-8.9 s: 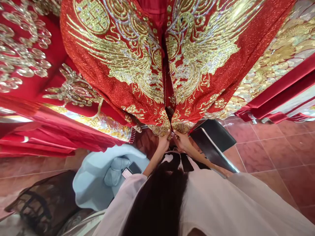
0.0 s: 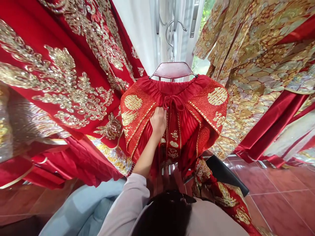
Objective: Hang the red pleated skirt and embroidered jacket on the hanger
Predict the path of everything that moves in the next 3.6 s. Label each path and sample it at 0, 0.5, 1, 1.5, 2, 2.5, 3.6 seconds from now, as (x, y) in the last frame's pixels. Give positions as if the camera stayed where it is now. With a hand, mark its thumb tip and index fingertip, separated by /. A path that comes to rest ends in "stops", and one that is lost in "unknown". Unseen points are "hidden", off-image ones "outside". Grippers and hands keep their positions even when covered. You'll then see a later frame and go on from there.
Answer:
red pleated skirt: (172, 121) (173, 122) (174, 123) (176, 124) (176, 124) (174, 123) (172, 128)
left hand: (165, 109)/(164, 113) (175, 141)/(171, 145) (163, 121)/(167, 118) (170, 131)/(169, 130) (170, 134)/(168, 135) (163, 133)/(164, 136) (106, 83)/(100, 83)

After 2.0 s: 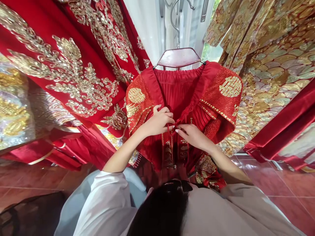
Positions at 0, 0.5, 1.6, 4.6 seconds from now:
red pleated skirt: (180, 117) (179, 117) (175, 120) (178, 128)
left hand: (174, 127)/(172, 128) (166, 125)/(167, 129) (110, 73)/(105, 74) (201, 56)/(205, 59)
right hand: (176, 131)/(175, 134) (177, 141)/(178, 147) (231, 71)/(240, 69) (237, 79)/(234, 89)

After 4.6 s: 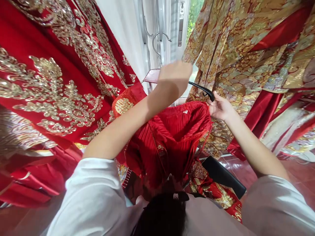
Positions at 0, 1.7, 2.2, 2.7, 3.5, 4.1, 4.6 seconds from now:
red pleated skirt: (167, 138) (174, 129) (174, 129) (166, 129) (163, 129) (165, 124) (165, 128)
left hand: (181, 75)/(185, 77) (193, 81)/(184, 80) (192, 81)/(183, 79) (184, 77)/(184, 80) (137, 84)/(128, 94) (136, 81)/(126, 94) (138, 83)/(138, 95)
right hand: (211, 92)/(210, 100) (220, 61)/(225, 49) (218, 82)/(222, 80) (191, 86)/(186, 83) (184, 80)/(195, 88) (186, 78)/(198, 86) (181, 79)/(196, 85)

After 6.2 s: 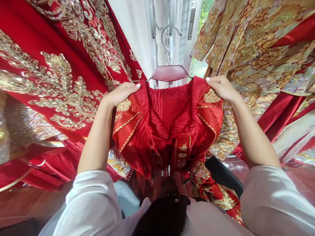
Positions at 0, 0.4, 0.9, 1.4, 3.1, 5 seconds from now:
hanger with metal hook: (170, 73) (170, 73) (170, 73) (170, 73) (170, 73) (160, 71)
left hand: (143, 87)/(137, 97) (144, 91)/(133, 98) (143, 92)/(132, 99) (140, 92)/(135, 97) (146, 79)/(134, 87) (193, 76)/(185, 79)
right hand: (205, 81)/(214, 90) (214, 90)/(215, 94) (242, 122)/(235, 120) (203, 146)/(208, 149) (193, 83)/(198, 87) unknown

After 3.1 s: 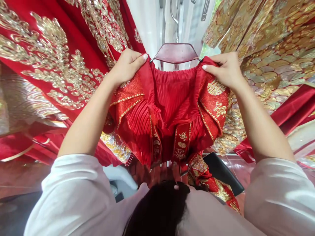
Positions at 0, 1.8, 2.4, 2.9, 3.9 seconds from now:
hanger with metal hook: (176, 53) (166, 52) (167, 51) (168, 53) (182, 54)
left hand: (149, 57)/(135, 67) (203, 59)/(193, 63) (203, 58)/(215, 42) (205, 61)/(205, 63) (194, 51)/(204, 44)

